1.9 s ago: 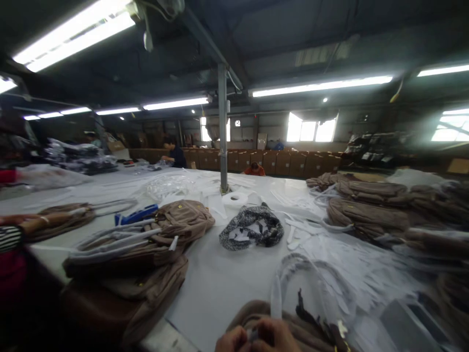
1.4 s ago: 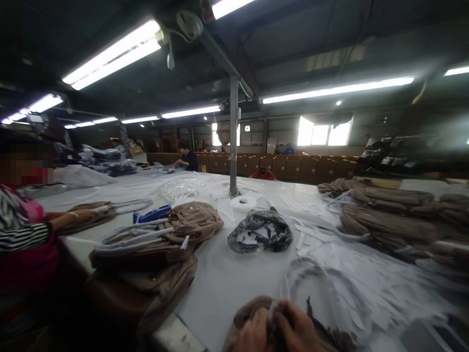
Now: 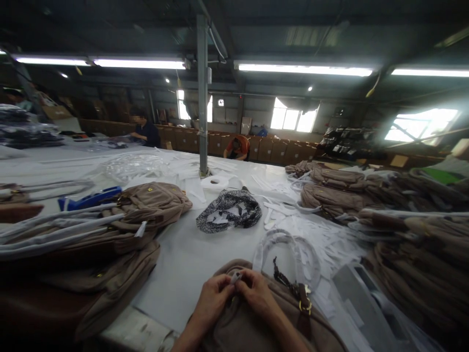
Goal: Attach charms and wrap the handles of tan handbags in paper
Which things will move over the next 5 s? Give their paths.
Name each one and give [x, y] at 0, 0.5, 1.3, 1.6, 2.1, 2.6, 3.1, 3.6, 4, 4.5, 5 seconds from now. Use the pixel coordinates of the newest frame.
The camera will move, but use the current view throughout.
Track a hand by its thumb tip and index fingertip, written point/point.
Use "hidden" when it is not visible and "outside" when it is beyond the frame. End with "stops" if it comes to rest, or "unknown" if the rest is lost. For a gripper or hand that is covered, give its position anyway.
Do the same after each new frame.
tan handbag with wrapped handles: [260, 313] [260, 313] [260, 316] [259, 316] [258, 320] [259, 320] [264, 324] [268, 330] [270, 331] [269, 332] [265, 332]
small white paper piece: [235, 279] [235, 277] [236, 279] [235, 278] [237, 280] [238, 283] [238, 288] [237, 282] stops
left hand: [236, 285]/[239, 284] [235, 282]/[236, 287] [234, 283]/[238, 283] [235, 283]/[233, 289] [227, 305]/[240, 290] [232, 289]/[237, 294] [234, 291]/[237, 297] [237, 293]/[235, 290] [236, 292]/[234, 289] [236, 293]/[233, 289] [235, 289]/[237, 296]
right hand: [237, 281]/[232, 279] [237, 281]/[233, 279] [237, 281]/[233, 283] [238, 280]/[235, 284] [238, 281]/[236, 289] [236, 281]/[236, 287] [269, 269]/[261, 269] [436, 346]/[424, 351] outside outside [332, 341]/[327, 345]

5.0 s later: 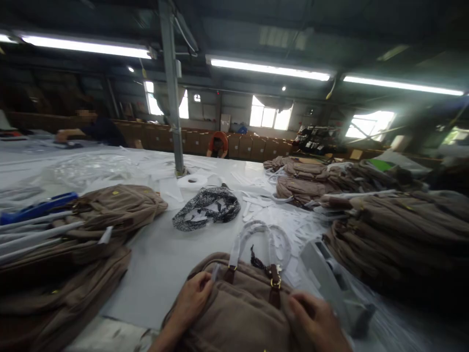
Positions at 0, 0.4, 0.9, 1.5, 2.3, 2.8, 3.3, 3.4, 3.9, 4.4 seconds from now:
tan handbag with wrapped handles: [240, 309] [236, 299] [236, 297] [237, 295] [236, 295] [235, 296] [235, 296] [235, 296] [237, 298] [240, 297]
left hand: [213, 278]/[215, 284] [210, 279]/[214, 283] [209, 280]/[214, 283] [209, 278]/[215, 280] [207, 279]/[207, 286] [208, 278]/[208, 285] [208, 279]/[212, 287] [208, 278]/[212, 288] [212, 303]/[220, 291] [198, 278]/[205, 278]
right hand: [292, 301]/[290, 306] [213, 278]/[209, 286] [215, 276]/[213, 284] [216, 277]/[211, 284] [223, 269]/[217, 272] [214, 278]/[209, 267] [215, 278]/[212, 281] [215, 277]/[213, 281] [215, 281]/[216, 286] [219, 283]/[216, 282]

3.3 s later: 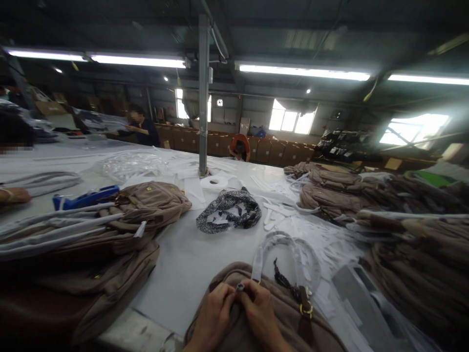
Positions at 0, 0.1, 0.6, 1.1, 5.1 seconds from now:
tan handbag with wrapped handles: [262, 317] [262, 317] [263, 319] [268, 320] outside
left hand: [232, 291]/[237, 301] [233, 290]/[236, 302] [235, 318]/[243, 306] [223, 288]/[230, 289] [340, 332]/[343, 337]
right hand: [240, 291]/[237, 295] [241, 291]/[238, 295] [240, 295]/[240, 300] [245, 299]/[241, 296] outside

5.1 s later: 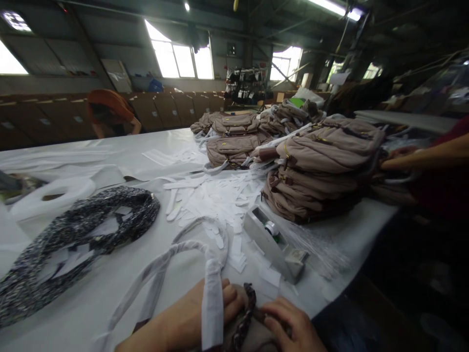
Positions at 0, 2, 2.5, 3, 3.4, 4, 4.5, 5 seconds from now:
tan handbag with wrapped handles: [238, 330] outside outside outside outside outside outside outside
small white paper piece: hidden hidden hidden [179, 317] outside outside outside outside
right hand: [268, 317]/[261, 323] [272, 313]/[268, 317] [273, 271]/[267, 275] [172, 323]/[177, 322] outside outside outside outside

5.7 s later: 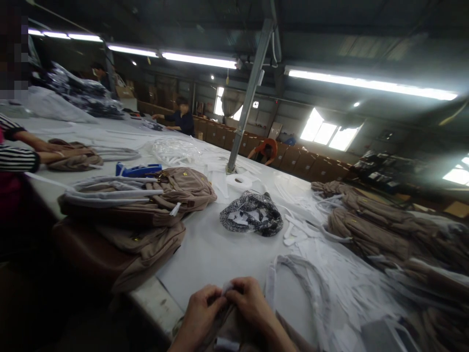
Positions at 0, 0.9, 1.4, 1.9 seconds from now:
left hand: [225, 296]/[225, 302] [225, 296]/[227, 305] [222, 302]/[225, 310] [218, 323]/[233, 305]

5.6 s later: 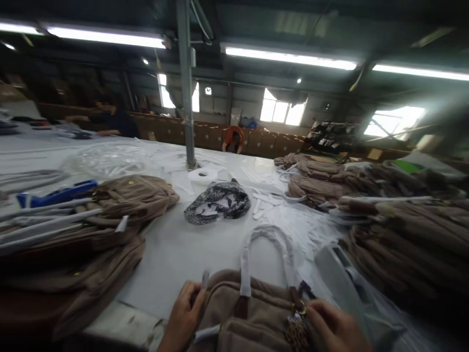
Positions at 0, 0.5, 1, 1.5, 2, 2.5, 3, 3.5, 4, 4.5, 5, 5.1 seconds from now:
tan handbag with wrapped handles: [253, 321] [242, 311] [241, 312] [243, 311] [241, 310] [236, 305] [244, 306] [246, 305] [247, 304] [256, 305] [263, 310] [264, 316]
left hand: [207, 287]/[205, 295] [203, 287]/[204, 297] [202, 289]/[204, 296] [203, 287]/[202, 290] [204, 290]/[205, 298] [201, 287]/[202, 297] [202, 292]/[204, 297] [201, 289]/[205, 296] [205, 290]/[210, 290] [204, 299]/[214, 287] [207, 306]/[216, 292] [208, 306]/[217, 293]
right hand: [291, 305]/[290, 314] [206, 289]/[206, 297] [210, 286]/[211, 294] [212, 286]/[214, 294] [211, 287]/[210, 297] [222, 262]/[218, 261] [208, 289]/[202, 284] [207, 287]/[206, 292] [208, 281]/[209, 287] [210, 278]/[210, 284] stops

